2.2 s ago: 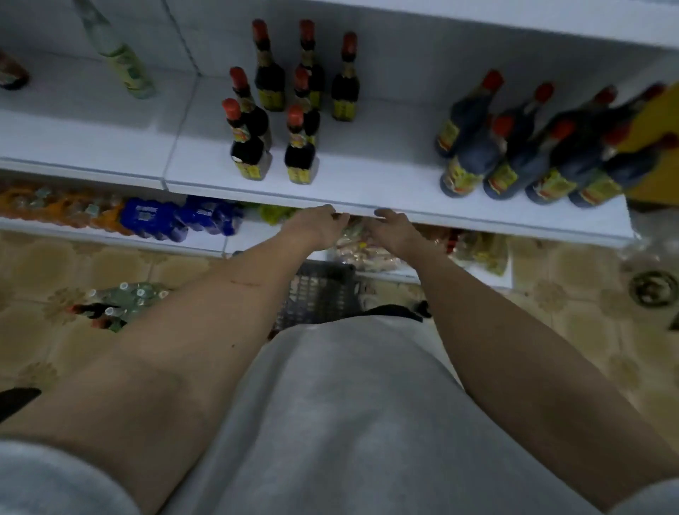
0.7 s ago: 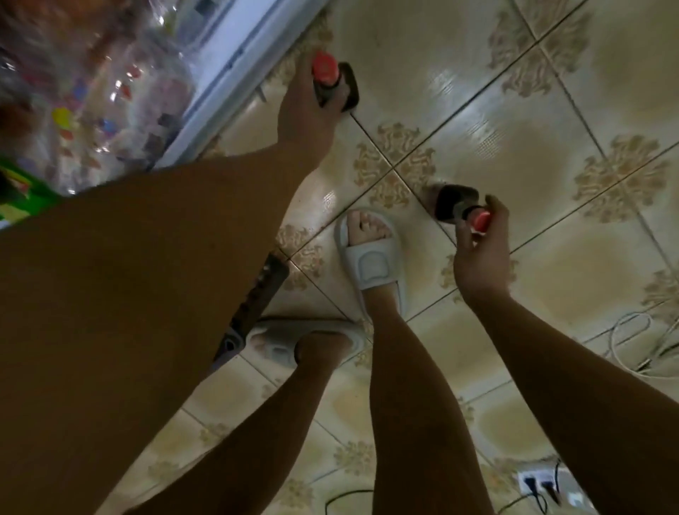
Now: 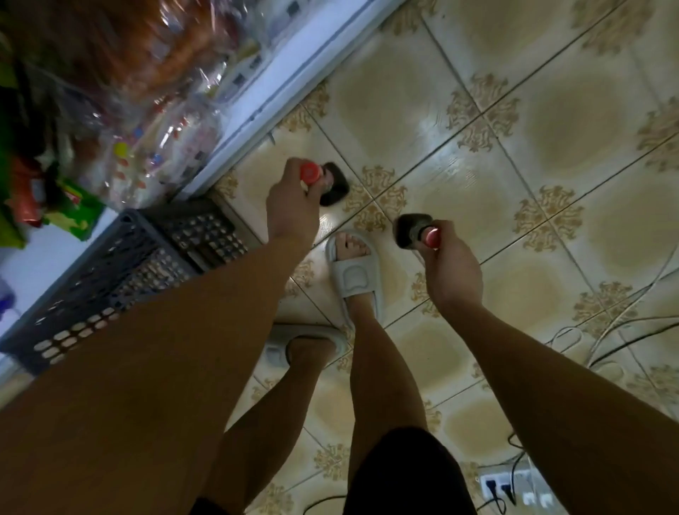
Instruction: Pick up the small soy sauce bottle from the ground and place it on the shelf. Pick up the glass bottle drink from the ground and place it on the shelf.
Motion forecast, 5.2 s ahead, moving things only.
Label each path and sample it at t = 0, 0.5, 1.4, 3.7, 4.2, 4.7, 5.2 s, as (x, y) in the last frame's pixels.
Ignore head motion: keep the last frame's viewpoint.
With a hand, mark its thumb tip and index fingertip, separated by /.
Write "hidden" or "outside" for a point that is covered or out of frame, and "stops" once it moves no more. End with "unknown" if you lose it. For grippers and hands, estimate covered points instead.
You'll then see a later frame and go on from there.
small red-capped soy sauce bottle: (325, 181) (108, 301) hidden outside outside stops
right hand: (420, 243)/(434, 228) (316, 439)/(368, 355) unknown

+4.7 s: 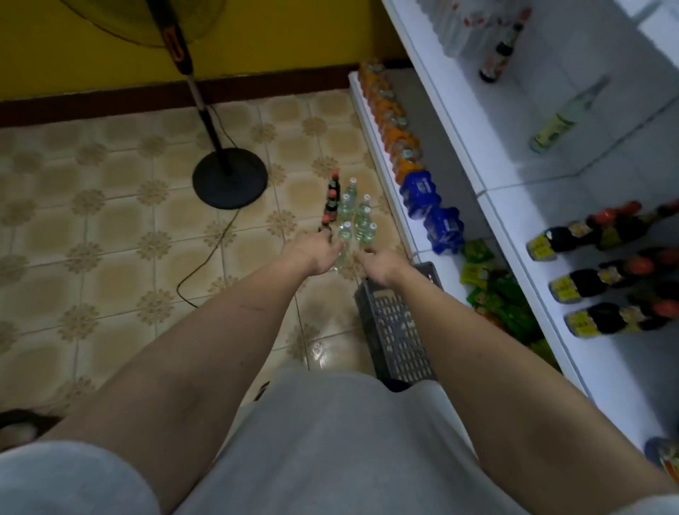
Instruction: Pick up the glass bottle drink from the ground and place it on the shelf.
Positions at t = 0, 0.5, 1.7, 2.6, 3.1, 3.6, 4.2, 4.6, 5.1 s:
clear glass bottle with yellow label: (349, 199) (349, 199) (349, 199) (353, 198) (355, 188) (382, 144) (471, 78) (504, 98) (511, 106)
clear glass bottle with yellow label: (363, 212) (363, 212) (363, 212) (363, 205) (369, 196) (401, 149) (486, 97) (517, 113) (519, 118)
left hand: (339, 235)/(325, 235) (304, 187)/(291, 189) (375, 124)/(368, 131) (352, 188)/(359, 189) (356, 180)/(361, 181) (386, 135)/(390, 139) (494, 56)/(491, 59) (527, 80)/(525, 82) (536, 95)/(536, 91)
right hand: (352, 247)/(360, 247) (318, 196)/(328, 194) (387, 150)/(394, 167) (361, 200)/(367, 199) (369, 191)/(374, 192) (404, 145)/(406, 149) (518, 64)/(518, 90) (550, 81)/(546, 105) (552, 97)/(546, 113)

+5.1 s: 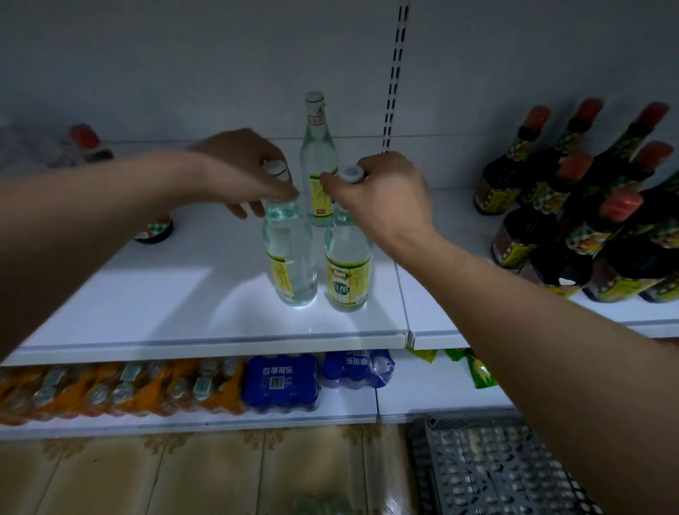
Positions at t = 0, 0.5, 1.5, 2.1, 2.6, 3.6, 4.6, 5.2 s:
clear glass bottle with yellow label: (289, 244) (298, 230) (378, 167) (376, 173) (364, 240) stops
clear glass bottle with yellow label: (348, 250) (348, 239) (433, 171) (427, 172) (406, 241) stops
clear glass bottle with yellow label: outside outside outside outside outside outside (295, 509) (289, 451)
clear glass bottle with yellow label: (339, 514) (339, 514) (339, 514) (339, 514) (339, 514) (339, 514) (345, 507) (353, 474)
left hand: (297, 197)/(284, 192) (333, 250)/(311, 213) (398, 183)/(367, 155) (397, 187)/(354, 167) (333, 351)/(333, 344) outside/(288, 513) outside/(296, 500) (306, 476)/(295, 441)
right hand: (329, 175)/(369, 200) (317, 247)/(351, 217) (407, 172)/(436, 160) (398, 182)/(444, 168) (366, 349)/(362, 344) outside/(347, 503) outside/(342, 494) (337, 511)/(353, 453)

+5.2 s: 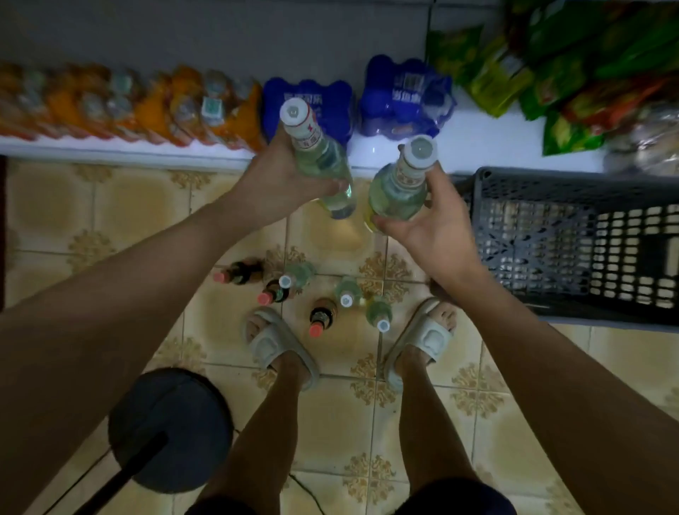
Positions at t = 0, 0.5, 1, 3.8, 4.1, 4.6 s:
clear glass bottle with yellow label: (320, 161) outside outside hidden hidden hidden
clear glass bottle with yellow label: (400, 188) outside outside hidden hidden hidden
clear glass bottle with yellow label: (347, 292) (347, 292) (347, 292) hidden (367, 230) (374, 191)
left hand: (342, 185)/(329, 149) outside unknown
right hand: (377, 220)/(405, 166) outside unknown

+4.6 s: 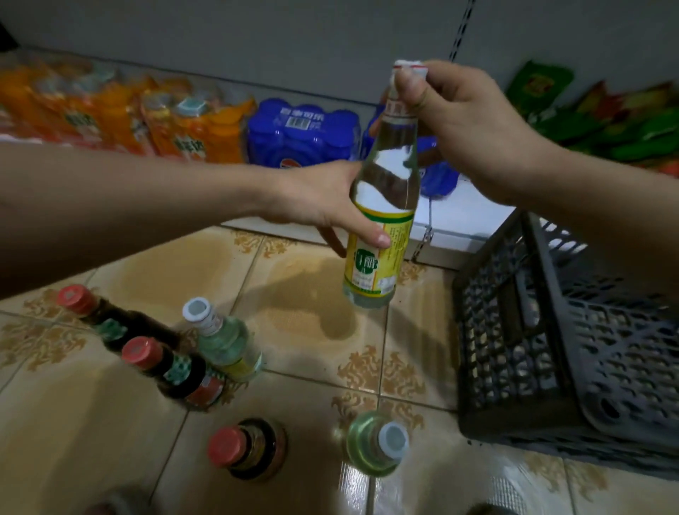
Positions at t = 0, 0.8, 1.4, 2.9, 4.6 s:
clear glass bottle with yellow label: (382, 202) hidden hidden outside outside
left hand: (381, 242)/(397, 203) outside unknown
right hand: (401, 73)/(386, 99) outside outside outside (394, 440)/(373, 430)

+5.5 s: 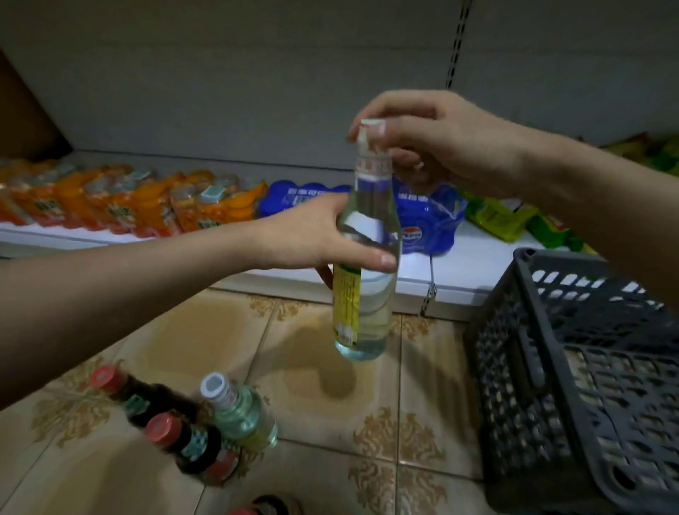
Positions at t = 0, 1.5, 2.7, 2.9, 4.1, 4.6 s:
clear glass bottle with yellow label: (366, 255) outside hidden hidden hidden outside
clear glass bottle with yellow label: (242, 414) (242, 414) (242, 414) (242, 414) (306, 291) outside
left hand: (392, 257)/(393, 229) outside (226, 299)/(239, 313) (214, 312)/(234, 316) (304, 312)/(319, 271) outside
right hand: (368, 137)/(362, 150) outside (234, 306)/(247, 307) (201, 400)/(232, 369) (296, 196)/(293, 203) (320, 133)/(353, 69)

